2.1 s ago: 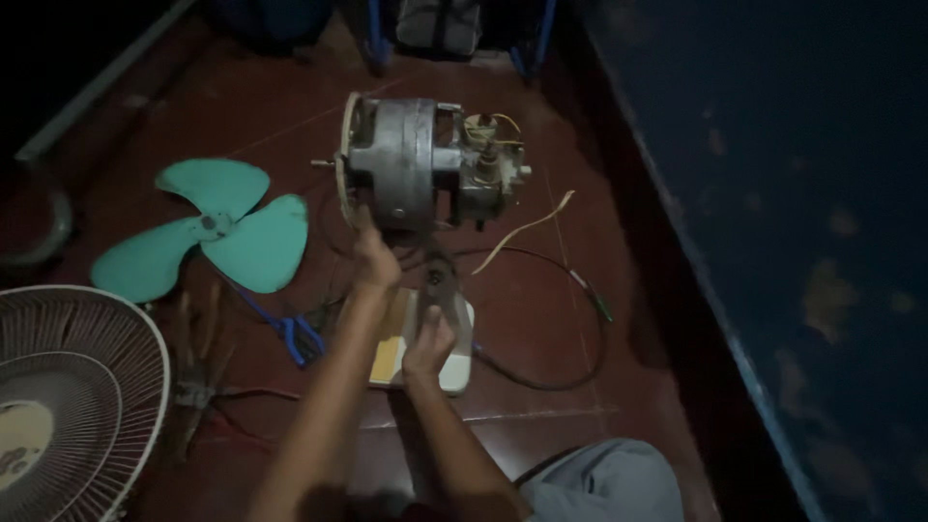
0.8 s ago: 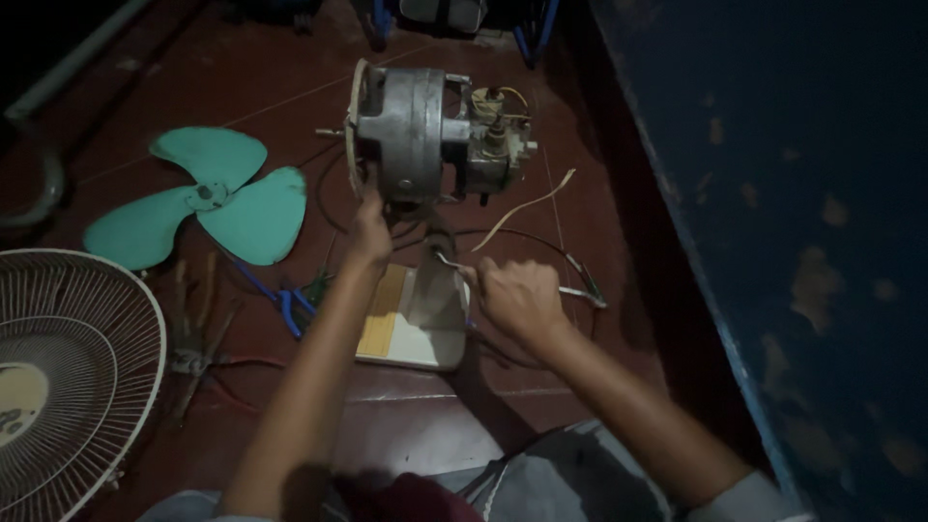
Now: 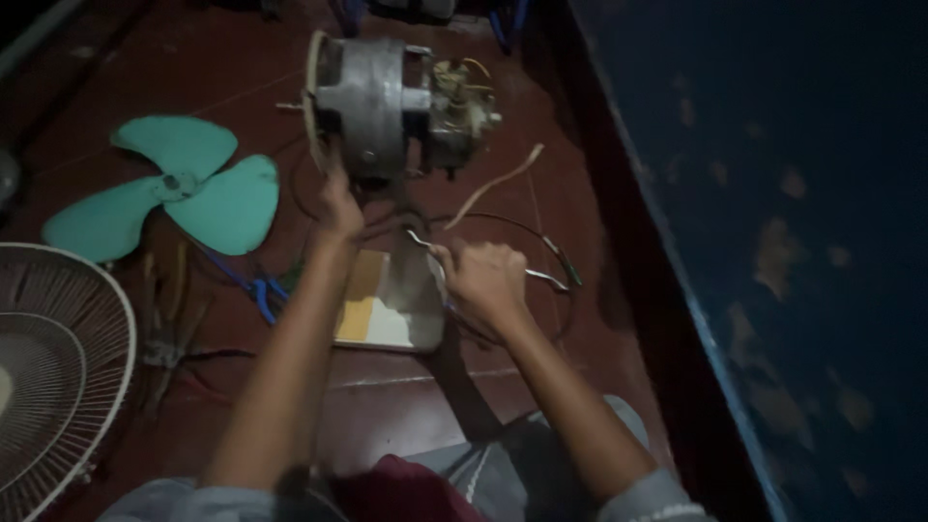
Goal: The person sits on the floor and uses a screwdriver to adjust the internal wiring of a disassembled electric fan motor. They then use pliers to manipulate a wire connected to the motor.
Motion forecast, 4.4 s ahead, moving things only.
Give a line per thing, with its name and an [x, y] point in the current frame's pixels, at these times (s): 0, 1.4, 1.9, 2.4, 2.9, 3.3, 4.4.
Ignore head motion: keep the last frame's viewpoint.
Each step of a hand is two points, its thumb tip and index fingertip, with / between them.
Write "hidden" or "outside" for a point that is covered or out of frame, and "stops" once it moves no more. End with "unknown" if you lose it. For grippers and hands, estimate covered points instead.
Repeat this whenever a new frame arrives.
silver offset ring wrench: [486, 265] [418, 288] [480, 271] [483, 270] [489, 274] [479, 270] [447, 281]
left hand: [336, 153]/[359, 141] [333, 175]/[334, 149] [338, 156]/[346, 135] [331, 147]/[354, 130] [343, 157]/[351, 133] [334, 154]/[345, 137] [341, 169]/[336, 139]
right hand: [431, 248]/[461, 262] [415, 275]/[400, 284] [446, 257]/[468, 270] [449, 256]/[471, 260] [452, 262]/[474, 269] [451, 260]/[467, 266] [438, 269]/[442, 282]

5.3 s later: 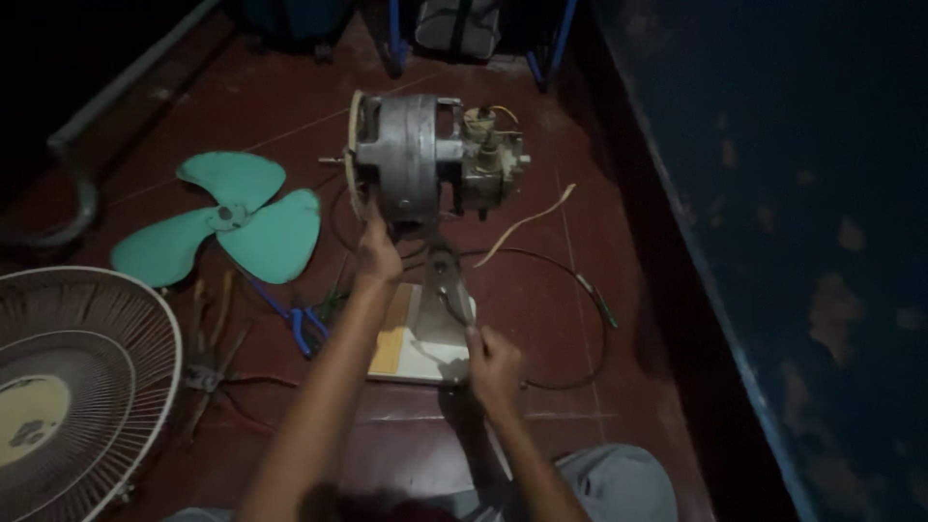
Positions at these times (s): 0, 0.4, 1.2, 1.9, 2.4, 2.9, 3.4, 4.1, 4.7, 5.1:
silver offset ring wrench: [473, 335] [509, 317] [510, 317] [518, 305] [518, 296] [524, 298] [524, 299] [442, 330] [459, 339] [505, 321]
fan motor on its stand and base: [429, 190] [435, 192] [421, 192] [460, 192] [436, 194] [444, 199] [438, 206] [423, 206] [443, 205] [432, 196]
left hand: [375, 208]/[383, 188] [376, 205]/[386, 182] [370, 209]/[386, 187] [404, 201]/[419, 189] [397, 222]/[409, 209] [400, 230]/[438, 223] [422, 237]/[442, 237] [398, 311]/[390, 312] [429, 234]/[439, 238] [418, 236]/[430, 237]
right hand: [472, 331]/[485, 352] [485, 305]/[502, 316] [490, 304]/[505, 320] [497, 297]/[515, 306] [495, 292]/[514, 300] [502, 293]/[521, 300] [498, 300]/[518, 295] [444, 321]/[427, 331] [451, 334]/[452, 354] [488, 313]/[504, 327]

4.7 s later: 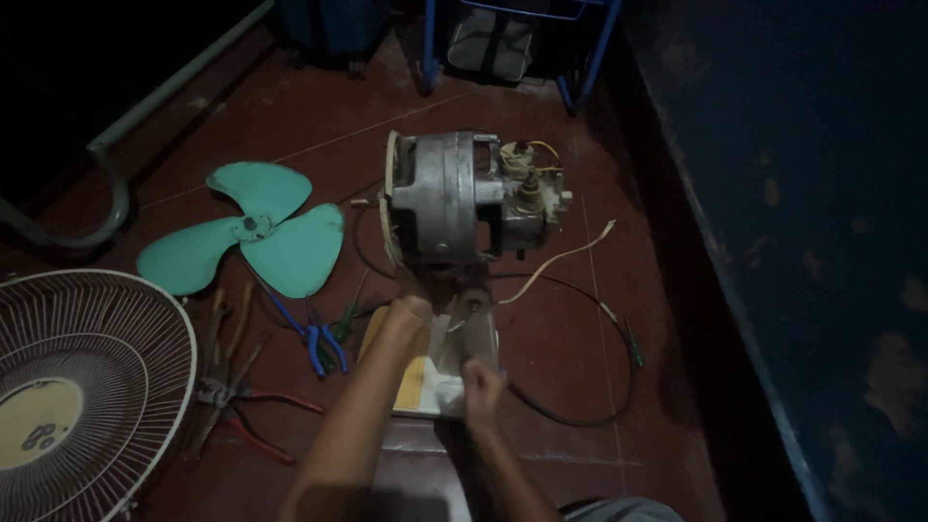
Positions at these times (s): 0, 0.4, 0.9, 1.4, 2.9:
silver offset ring wrench: [476, 362] [527, 351] [547, 346] [467, 348] [519, 353]
fan motor on its stand and base: [467, 226] [456, 216] [451, 237] [443, 212] [440, 223]
left hand: [452, 255]/[461, 259] [441, 257]/[452, 257] [437, 270]/[447, 268] [390, 283]/[396, 271] [411, 241]/[441, 248]
right hand: [467, 357]/[467, 377] [510, 342]/[526, 356] [517, 338]/[544, 344] [467, 341]/[458, 353] [495, 343]/[516, 357]

